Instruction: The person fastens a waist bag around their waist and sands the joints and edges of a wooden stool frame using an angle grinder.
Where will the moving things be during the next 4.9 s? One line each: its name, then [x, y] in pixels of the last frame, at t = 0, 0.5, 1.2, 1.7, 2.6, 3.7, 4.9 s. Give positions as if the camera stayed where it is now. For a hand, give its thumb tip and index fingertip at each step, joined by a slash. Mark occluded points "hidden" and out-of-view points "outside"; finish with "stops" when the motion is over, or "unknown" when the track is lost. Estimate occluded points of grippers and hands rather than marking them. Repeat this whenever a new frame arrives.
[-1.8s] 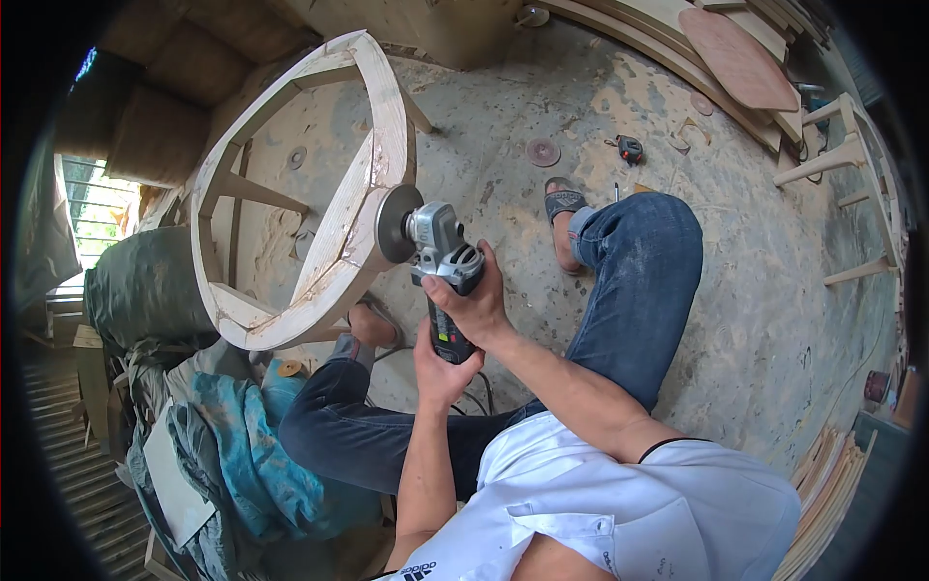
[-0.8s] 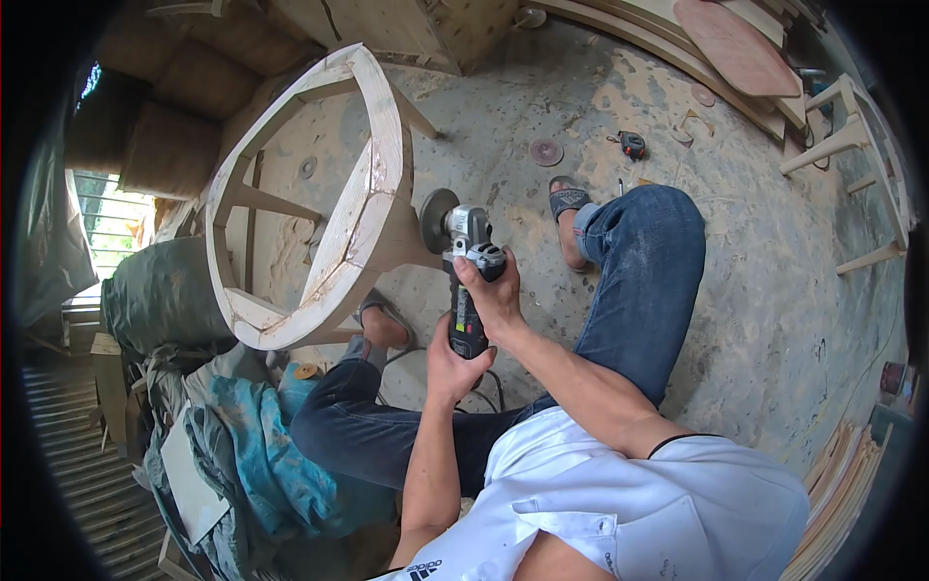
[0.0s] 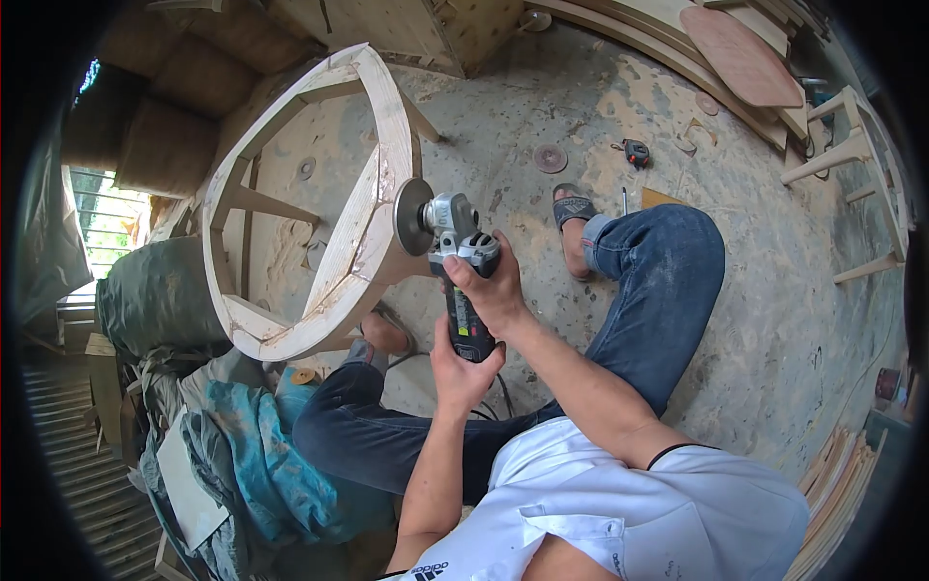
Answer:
angle grinder: [462, 261] [465, 274] [467, 257] [470, 252] [469, 250] [486, 239] [478, 235]
left hand: [500, 341]/[468, 318] [505, 349]/[474, 326] [510, 338]/[480, 322] [514, 336]/[482, 318] [513, 335]/[481, 313] [524, 321]/[493, 303] [529, 312]/[496, 298]
right hand: [446, 262]/[468, 246] [449, 276]/[469, 263] [448, 258]/[469, 248] [452, 251]/[473, 234] [452, 248]/[471, 235] [473, 218]/[487, 217] [462, 225]/[477, 222]

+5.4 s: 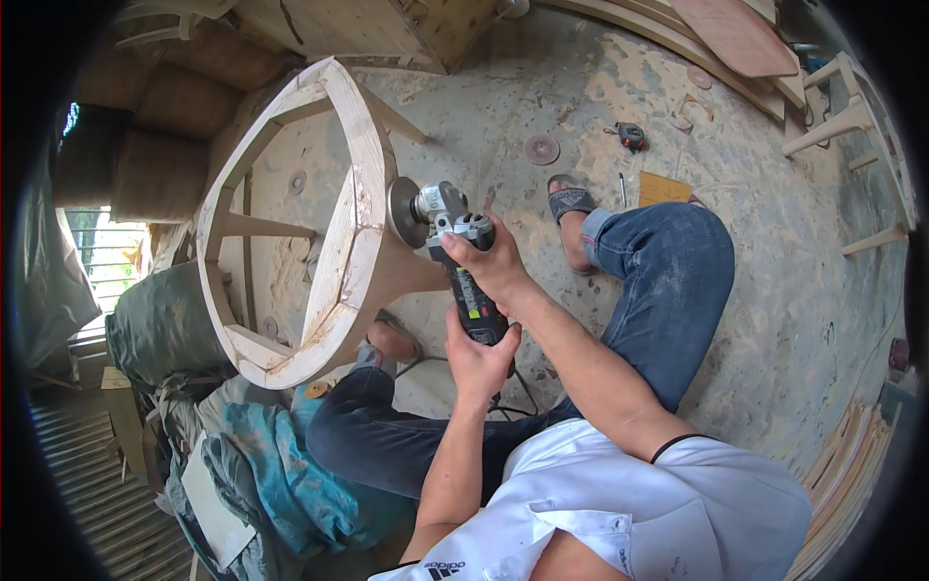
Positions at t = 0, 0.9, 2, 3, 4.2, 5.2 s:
angle grinder: [460, 247] [455, 252] [454, 296] [538, 242] [517, 262] [498, 252]
wooden stool frame: [335, 237] [335, 237] [335, 237] [339, 318] [326, 350] [342, 321]
left hand: [513, 326]/[479, 311] [513, 335]/[479, 321] [501, 368]/[469, 347] [417, 347]/[388, 341] [542, 407]/[534, 401] [475, 343]/[477, 336]
right hand: [440, 239]/[459, 230] [435, 256]/[457, 240] [437, 302]/[463, 277] [532, 214]/[527, 215] [514, 231]/[502, 221] [491, 244]/[493, 219]

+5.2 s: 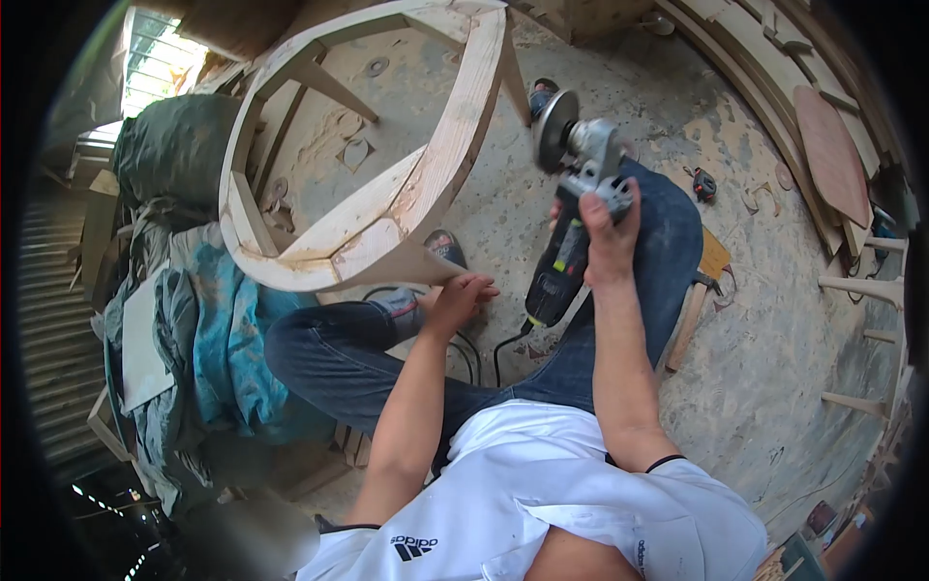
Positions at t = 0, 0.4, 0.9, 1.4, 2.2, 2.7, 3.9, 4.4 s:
angle grinder: [584, 203] [515, 242] [506, 246] [514, 241] [499, 249] [513, 249] [515, 248] [504, 251]
left hand: [489, 286]/[491, 281] [531, 326]/[501, 279] stops
right hand: [588, 190]/[589, 174] [499, 265]/[531, 226] [475, 268]/[532, 230] [492, 258]/[530, 231] [467, 272]/[523, 231] [485, 262]/[538, 235] [487, 258]/[535, 232] [478, 261]/[520, 235]

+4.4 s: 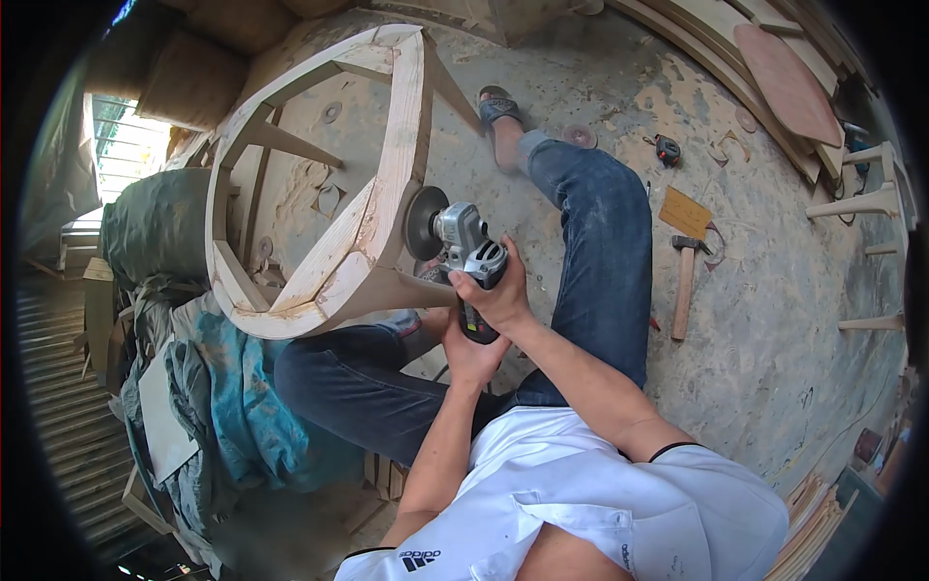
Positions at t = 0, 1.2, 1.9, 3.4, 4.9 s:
angle grinder: [473, 261] [476, 240] [475, 237] [490, 217] [479, 186]
left hand: [514, 323]/[474, 295] [518, 311]/[482, 286] [521, 309]/[484, 281] [524, 298]/[490, 281] [530, 272]/[493, 254]
right hand: [448, 276]/[485, 243] [451, 253]/[486, 221] [448, 253]/[489, 215] [476, 213]/[494, 204] [460, 185]/[484, 173]

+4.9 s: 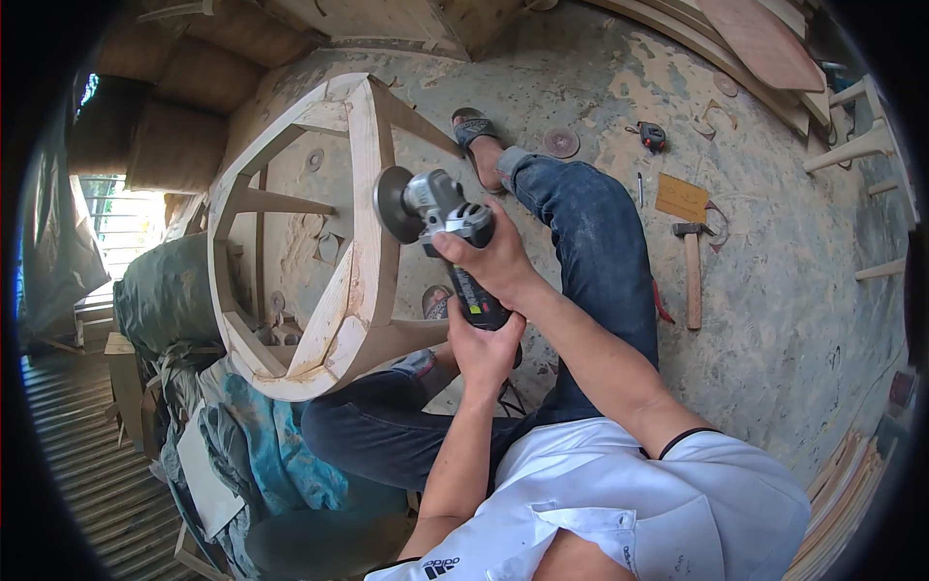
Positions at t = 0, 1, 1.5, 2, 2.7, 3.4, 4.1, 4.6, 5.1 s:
angle grinder: [456, 232] [463, 245] [452, 224] [451, 228] [463, 274] [470, 261] [446, 235] [442, 220] [447, 251]
left hand: [522, 307]/[484, 293] [528, 315]/[492, 303] [519, 295]/[484, 284] [516, 300]/[482, 292] [514, 340]/[480, 326] [519, 331]/[488, 317] [512, 305]/[480, 296] [511, 290]/[478, 285] [511, 316]/[476, 300]
right hand: [433, 242]/[458, 218] [440, 254]/[461, 231] [430, 228]/[451, 215] [431, 232]/[453, 212] [438, 288]/[467, 256] [448, 266]/[470, 244] [422, 239]/[449, 219] [419, 224]/[441, 208] [426, 263]/[455, 237]

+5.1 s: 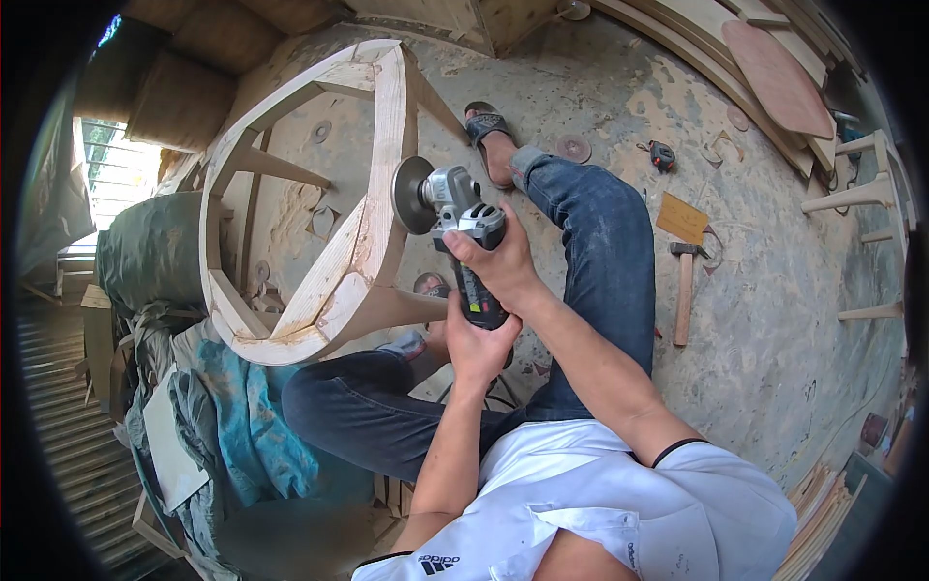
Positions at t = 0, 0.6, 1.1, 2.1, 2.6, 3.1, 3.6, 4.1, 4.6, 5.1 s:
angle grinder: [466, 231] [473, 234] [473, 258] [488, 274] [491, 272] [536, 252] [495, 256] [440, 263] [413, 276] [391, 269]
wooden stool frame: [348, 235] [348, 235] [348, 235] [348, 235] [348, 235] [341, 236] [247, 223] [177, 284] [167, 302] [167, 309]
left hand: [521, 305]/[486, 286] [526, 310]/[494, 298] [516, 328]/[482, 311] [513, 345]/[481, 320] [523, 353]/[494, 321] [417, 288]/[392, 291] [262, 336]/[235, 340] [221, 382]/[212, 383] [220, 385]/[212, 392] [229, 387]/[229, 392]
right hand: [447, 238]/[476, 218] [455, 234]/[475, 220] [451, 261]/[469, 242] [480, 275]/[486, 263] [479, 299]/[472, 279] [502, 268]/[529, 227] [472, 274]/[491, 234] [424, 280]/[436, 242] [397, 295]/[406, 249] [377, 293]/[383, 243]

